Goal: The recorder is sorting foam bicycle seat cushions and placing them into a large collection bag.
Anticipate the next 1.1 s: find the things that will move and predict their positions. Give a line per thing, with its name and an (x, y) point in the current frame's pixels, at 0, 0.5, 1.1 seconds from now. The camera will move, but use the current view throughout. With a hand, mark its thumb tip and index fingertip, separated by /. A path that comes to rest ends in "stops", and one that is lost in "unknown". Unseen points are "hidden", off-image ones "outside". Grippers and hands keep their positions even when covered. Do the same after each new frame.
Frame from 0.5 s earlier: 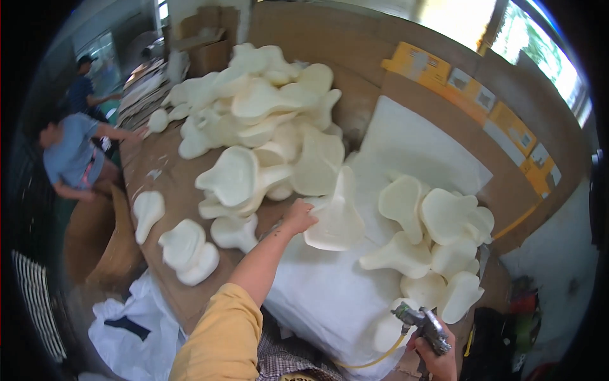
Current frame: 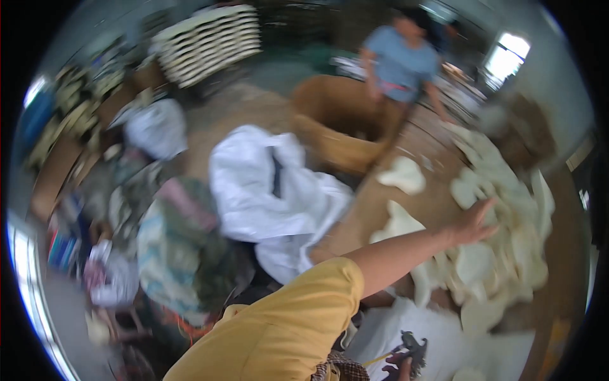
metal spray gun with yellow hose: (410, 351) (306, 251) (262, 259)
left hand: (490, 230)/(489, 196) (170, 365)/(172, 364) (201, 297)/(210, 303)
right hand: (407, 355)/(407, 346) (305, 261)/(305, 262) (257, 269)/(262, 264)

